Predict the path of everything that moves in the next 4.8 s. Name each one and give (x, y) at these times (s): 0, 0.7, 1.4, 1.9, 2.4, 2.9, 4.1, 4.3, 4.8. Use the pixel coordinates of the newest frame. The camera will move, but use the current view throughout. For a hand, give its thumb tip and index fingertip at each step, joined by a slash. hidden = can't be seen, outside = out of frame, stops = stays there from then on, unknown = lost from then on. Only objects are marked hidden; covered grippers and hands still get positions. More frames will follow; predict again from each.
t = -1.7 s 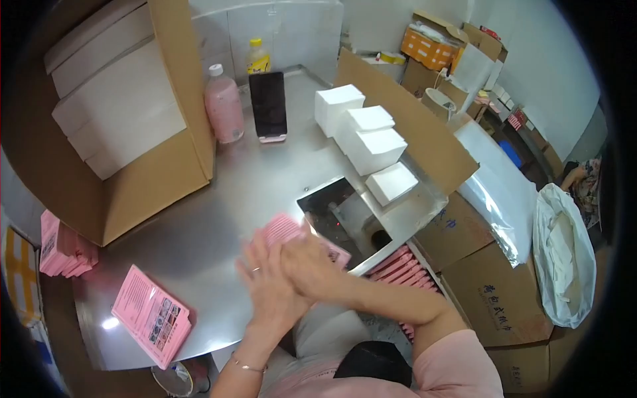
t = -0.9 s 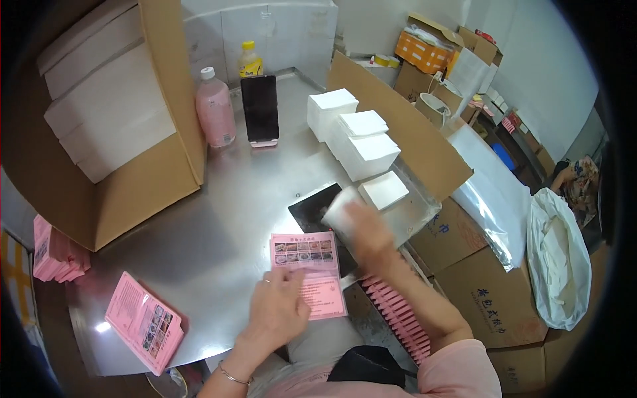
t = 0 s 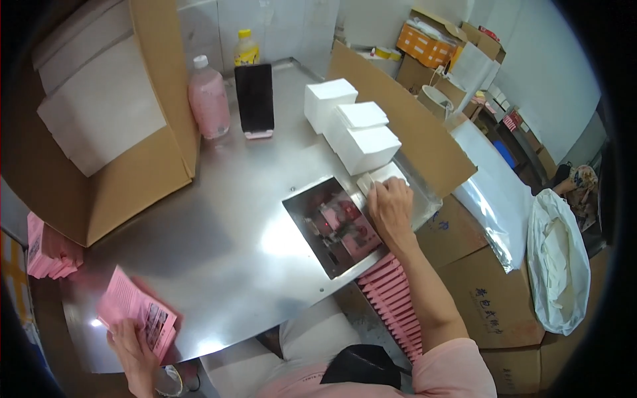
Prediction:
pink printed tissue sleeve: (134, 311) (284, 252) (299, 274) (300, 234) (345, 220) hidden hidden hidden hidden
pink printed tissue sleeve: hidden (135, 320) (135, 320) (135, 320) (147, 287) (150, 290) (258, 266) (244, 266) (259, 268)
short white tissue stack: (383, 181) (381, 186) (381, 186) (381, 186) (374, 194) hidden hidden hidden hidden
small bunch of white tissues: hidden hidden hidden hidden hidden hidden (267, 268) (246, 248) hidden
left hand: (142, 335)/(134, 324) (292, 283)/(266, 247) (290, 294)/(278, 271) (274, 302)/(272, 269) (151, 302)/(134, 286) (151, 307)/(145, 305) (272, 300)/(246, 257) (271, 287)/(237, 249) (268, 293)/(263, 265)
right hand: (371, 190)/(376, 180) (277, 281)/(266, 268) (386, 195)/(381, 174) (300, 235)/(299, 226) (356, 207)/(363, 199) (361, 139)/(366, 138) (279, 285)/(264, 268) (259, 283)/(253, 275) (367, 138)/(360, 132)

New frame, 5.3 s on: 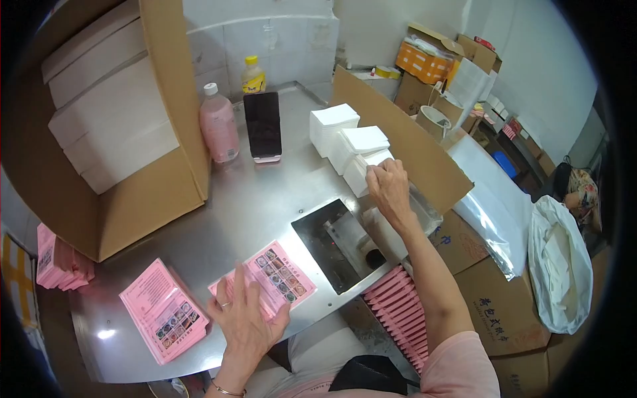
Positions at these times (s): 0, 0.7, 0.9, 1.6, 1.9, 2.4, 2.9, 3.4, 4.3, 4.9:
pink printed tissue sleeve: (264, 286) (284, 268) (317, 250) (358, 249) hidden hidden hidden hidden hidden hidden
pink printed tissue sleeve: (162, 309) (162, 309) (162, 309) (163, 308) (268, 294) (292, 286) (282, 282) (295, 286) (330, 244) (362, 244)
pink printed tissue sleeve: hidden hidden hidden hidden (164, 311) (164, 311) (164, 311) (164, 311) (164, 311) (196, 292)
white tissue stack: (366, 174) (366, 174) (366, 174) (384, 192) stops
small bunch of white tissues: hidden hidden hidden hidden (380, 188) (293, 317) (279, 284) hidden hidden hidden
left hand: (284, 305)/(253, 284) (302, 313)/(285, 267) (273, 329)/(268, 299) (159, 321)/(159, 316) (263, 310)/(268, 305) (291, 322)/(276, 291) (295, 304)/(279, 276) (307, 312)/(282, 291) (269, 335)/(270, 315) (195, 313)/(192, 303)
right hand: (369, 173)/(371, 170) (287, 279)/(280, 266) (321, 245)/(317, 237) (373, 203)/(382, 190) (380, 196)/(383, 195) (307, 338)/(291, 331) (377, 200)/(382, 188) (382, 197)/(382, 196) (333, 246)/(337, 247) (385, 187)/(391, 188)

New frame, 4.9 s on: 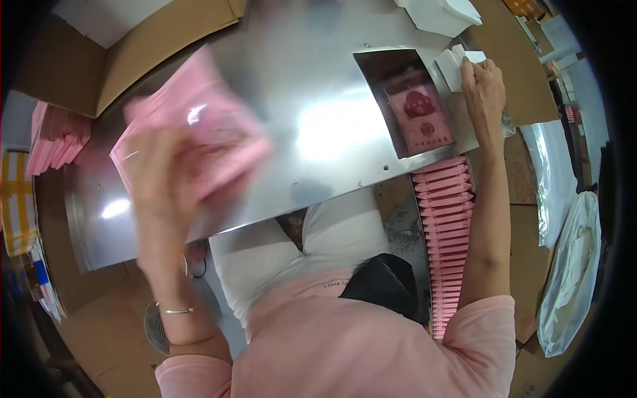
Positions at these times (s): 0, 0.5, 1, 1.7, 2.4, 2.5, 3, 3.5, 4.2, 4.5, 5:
pink printed tissue sleeve: (199, 124) (351, 128) (342, 109) (333, 128) (375, 109) (389, 97) (416, 123) hidden hidden hidden hidden
pink printed tissue sleeve: hidden (152, 163) (152, 163) (152, 163) (152, 163) (152, 163) (239, 133) (336, 127) (336, 128) (347, 138) (385, 111)
small bunch of white tissues: (462, 57) (339, 171) (338, 110) hidden hidden hidden hidden hidden hidden hidden hidden
small bunch of white tissues: hidden hidden hidden hidden hidden hidden (454, 68) (348, 128) hidden hidden hidden
small bunch of white tissues: hidden hidden hidden hidden hidden hidden hidden hidden (448, 71) (356, 134) hidden
left hand: (193, 155)/(190, 139) (328, 177)/(323, 123) (352, 141)/(340, 101) (339, 157)/(327, 131) (289, 198)/(299, 170) (222, 180)/(220, 161) (227, 158)/(230, 142) (337, 173)/(319, 118) (340, 166)/(318, 129) (336, 181)/(331, 133) (276, 206)/(288, 175)
right hand: (463, 62)/(468, 69) (365, 158)/(342, 142) (463, 65)/(468, 50) (465, 79)/(467, 64) (388, 117)/(388, 117) (406, 99)/(408, 89) (453, 78)/(457, 70) (347, 148)/(341, 122) (451, 81)/(453, 73) (368, 155)/(356, 131) (389, 114)/(396, 116)

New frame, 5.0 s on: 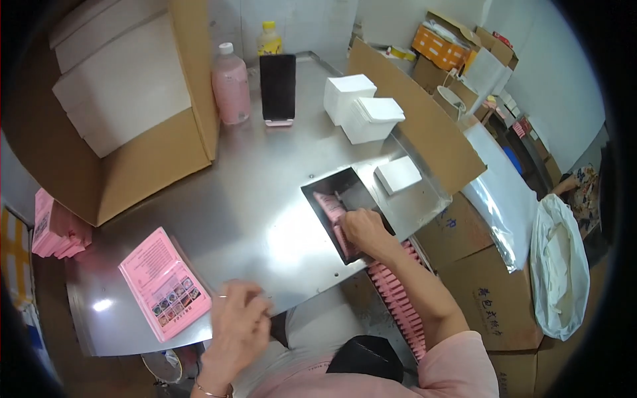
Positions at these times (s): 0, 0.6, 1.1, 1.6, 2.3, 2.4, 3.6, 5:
pink printed tissue sleeve: (336, 223) (367, 227) hidden hidden hidden hidden hidden hidden
pink printed tissue sleeve: (164, 284) (296, 255) (293, 238) (294, 242) (297, 248) (296, 248) (334, 222) hidden
pink printed tissue sleeve: hidden (164, 280) (164, 280) (164, 280) (164, 280) (164, 280) (164, 280) (152, 265)
white tissue stack: (398, 175) (398, 175) (398, 175) (376, 179) hidden hidden hidden hidden
white tissue stack: (372, 119) (372, 119) (372, 119) (372, 119) (372, 119) (372, 119) (372, 119) (390, 160)
tall white tissue stack: (348, 97) (348, 97) (348, 97) (348, 97) (348, 97) (348, 97) (348, 97) (374, 129)
left hand: (259, 314)/(264, 292) (284, 284)/(286, 267) (307, 269)/(283, 234) (304, 275)/(284, 251) (304, 270)/(288, 254) (304, 270)/(288, 253) (243, 306)/(249, 297) (152, 289)/(151, 285)
right hand: (340, 224)/(347, 224) (395, 184)/(393, 169) (297, 252)/(292, 241) (372, 185)/(380, 179) (365, 116)/(370, 118) (366, 115)/(371, 118) (342, 222)/(342, 222) (390, 146)/(397, 141)

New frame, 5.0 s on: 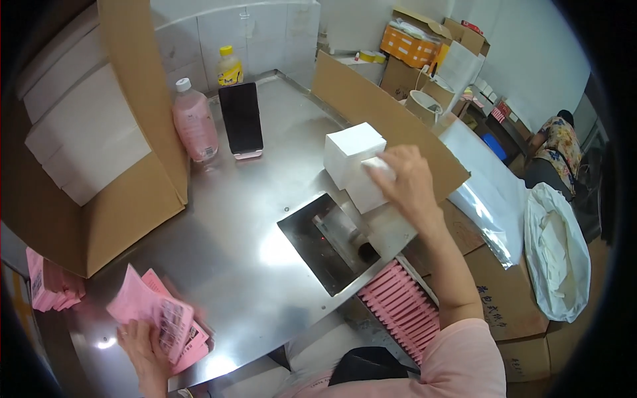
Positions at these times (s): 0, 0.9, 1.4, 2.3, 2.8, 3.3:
pink printed tissue sleeve: (149, 312) (278, 292) (283, 267) (288, 285) (327, 249) (353, 245)
pink printed tissue sleeve: hidden (163, 324) (163, 324) (163, 324) (163, 324) (223, 296)
white tissue stack: (372, 184) (383, 197) stops
left hand: (153, 333)/(151, 330) (277, 310)/(278, 299) (304, 304)/(272, 269) (289, 319)/(275, 284) (219, 349)/(218, 345) (239, 324)/(238, 309)
right hand: (372, 166)/(379, 159) (390, 184)/(386, 168) (286, 293)/(278, 284) (312, 314)/(294, 303) (338, 243)/(339, 240) (378, 186)/(381, 175)

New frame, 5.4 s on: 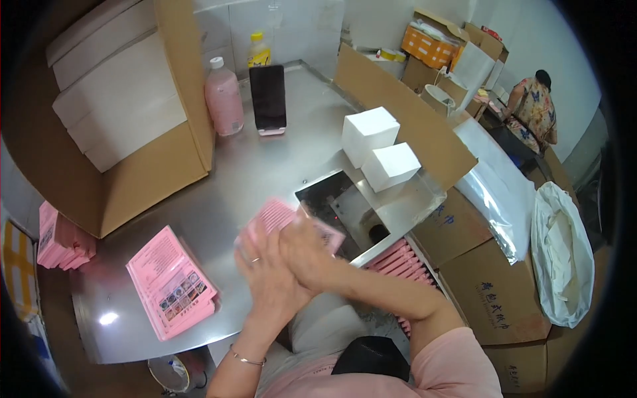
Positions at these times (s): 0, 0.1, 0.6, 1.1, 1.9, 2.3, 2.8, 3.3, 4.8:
pink printed tissue sleeve: (294, 234) (272, 247) (264, 246) (285, 255) (359, 217) (359, 217) hidden hidden hidden
pink printed tissue sleeve: (169, 282) (169, 282) (169, 282) (169, 282) (167, 275) (290, 253) (305, 258) (282, 257) (358, 218)
small bunch of white tissues: hidden hidden (384, 161) (296, 278) hidden hidden hidden hidden hidden
small bunch of white tissues: hidden hidden hidden hidden hidden (384, 159) (373, 169) (287, 238) hidden
left hand: (312, 273)/(285, 233) (299, 279)/(273, 243) (297, 276)/(265, 250) (290, 288)/(271, 249) (165, 297)/(163, 286) (295, 273)/(296, 266) (303, 282)/(299, 264) (295, 279)/(276, 244) (168, 295)/(163, 284)
right hand: (288, 257)/(283, 242) (295, 277)/(287, 265) (383, 172)/(384, 167) (304, 294)/(287, 283) (384, 171)/(388, 166) (387, 170)/(390, 165) (376, 186)/(373, 166) (322, 242)/(314, 227) (383, 178)/(385, 169)

